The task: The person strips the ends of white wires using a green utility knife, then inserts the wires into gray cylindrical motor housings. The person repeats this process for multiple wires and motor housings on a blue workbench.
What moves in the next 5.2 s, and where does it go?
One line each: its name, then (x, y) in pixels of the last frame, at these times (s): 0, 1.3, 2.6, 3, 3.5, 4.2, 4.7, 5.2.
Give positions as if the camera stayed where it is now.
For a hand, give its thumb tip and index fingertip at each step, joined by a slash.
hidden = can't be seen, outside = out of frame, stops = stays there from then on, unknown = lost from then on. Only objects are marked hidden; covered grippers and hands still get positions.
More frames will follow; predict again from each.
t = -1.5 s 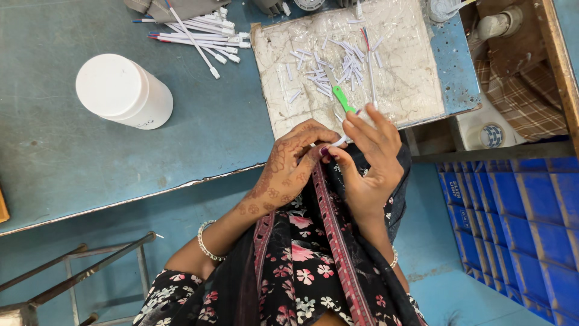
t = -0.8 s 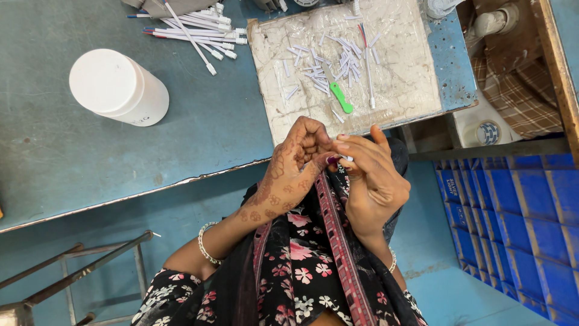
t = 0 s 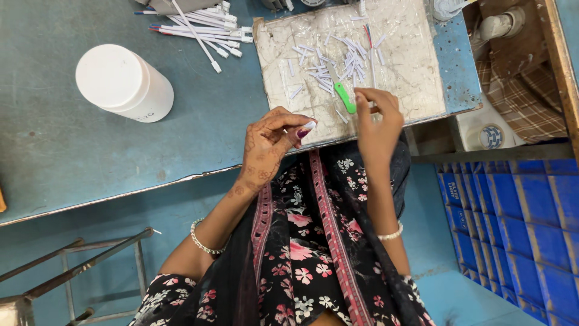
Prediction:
green utility knife: (341, 91) (359, 161) (352, 168) (351, 172) (351, 177) (368, 122) (342, 87) (342, 87)
white wire with connector: (308, 126) (334, 152) (338, 161) (337, 165) (330, 162) (324, 147) (326, 139) (318, 138)
left hand: (307, 131)/(312, 123) (326, 158)/(337, 149) (327, 165)/(338, 153) (320, 166)/(337, 156) (309, 160)/(331, 153) (310, 146)/(324, 137) (313, 141)/(315, 131) (324, 144)/(324, 128)
right hand: (356, 96)/(356, 90) (360, 164)/(361, 152) (352, 174)/(357, 166) (352, 176)/(356, 167) (353, 179)/(357, 171) (362, 118)/(364, 111) (343, 132)/(347, 113) (343, 135)/(346, 128)

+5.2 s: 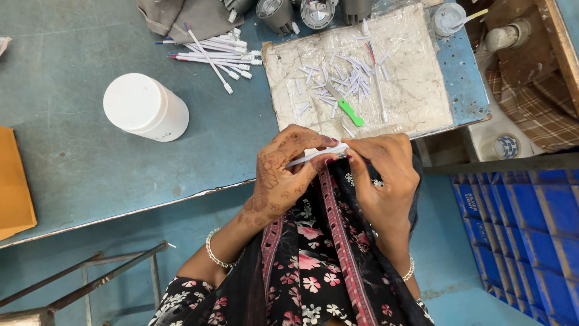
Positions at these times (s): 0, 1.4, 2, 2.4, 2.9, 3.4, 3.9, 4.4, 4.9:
white wire with connector: (324, 152) (326, 157) (326, 170) (319, 194) (335, 275) (283, 127) (262, 41) (269, 66) (287, 75)
left hand: (330, 158)/(330, 143) (327, 159)/(330, 152) (318, 171)/(321, 169) (304, 198)/(314, 195) (309, 273)/(309, 269) (274, 134)/(287, 135) (257, 28)/(268, 38) (265, 50)/(275, 63) (281, 64)/(287, 57)
right hand: (348, 149)/(350, 142) (346, 161)/(340, 158) (335, 176)/(330, 167) (328, 201)/(327, 211) (356, 285)/(366, 275) (381, 101)/(382, 97) (380, 16)/(388, 4) (401, 32)/(413, 8) (331, 99)/(330, 81)

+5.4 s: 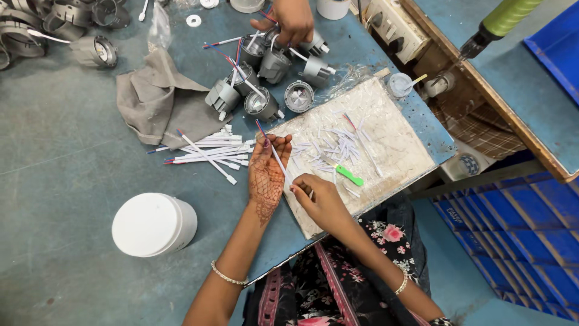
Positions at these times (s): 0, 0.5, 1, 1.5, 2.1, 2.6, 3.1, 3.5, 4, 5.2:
white wire with connector: (278, 159) (286, 167) (296, 165) (301, 166) (304, 165) (303, 166) (307, 163) (303, 165) (298, 167) (284, 144)
white wire with connector: (364, 146) (364, 146) (364, 146) (364, 146) (364, 146) (364, 146) (364, 146) (364, 146) (364, 146) (353, 141)
left hand: (267, 144)/(272, 139) (260, 140)/(267, 137) (248, 138)/(256, 131) (263, 139)/(272, 130) (276, 141)/(287, 132) (285, 146)/(294, 142) (299, 152)/(309, 149) (291, 148)/(302, 147) (278, 142)/(289, 140) (285, 139)/(296, 146)
right hand: (293, 189)/(295, 187) (308, 196)/(310, 195) (321, 196)/(322, 195) (324, 196)/(324, 194) (325, 195)/(326, 193) (324, 196)/(325, 195) (324, 192)/(326, 192) (321, 193)/(322, 192) (320, 196)/(323, 196) (358, 149)/(363, 145)

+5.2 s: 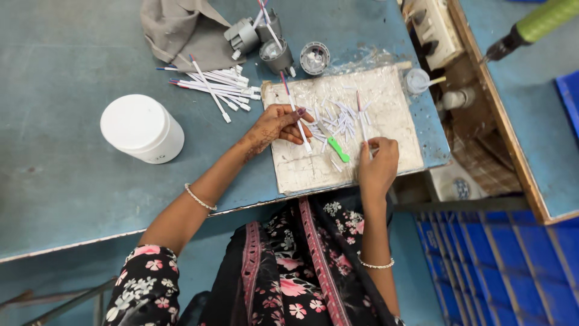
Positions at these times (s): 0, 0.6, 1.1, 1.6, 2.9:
white wire with connector: (297, 115) (310, 77) (220, 66) hidden hidden
white wire with connector: (364, 127) (314, 81) (220, 66) hidden hidden
left hand: (300, 110)/(309, 121) (320, 97)/(330, 88) (225, 79)/(194, 77) (219, 84)/(201, 86) (293, 4)/(265, 2)
right hand: (366, 143)/(373, 141) (330, 109)/(326, 105) (242, 71)/(243, 67) (219, 95)/(236, 60) (329, 65)/(317, 53)

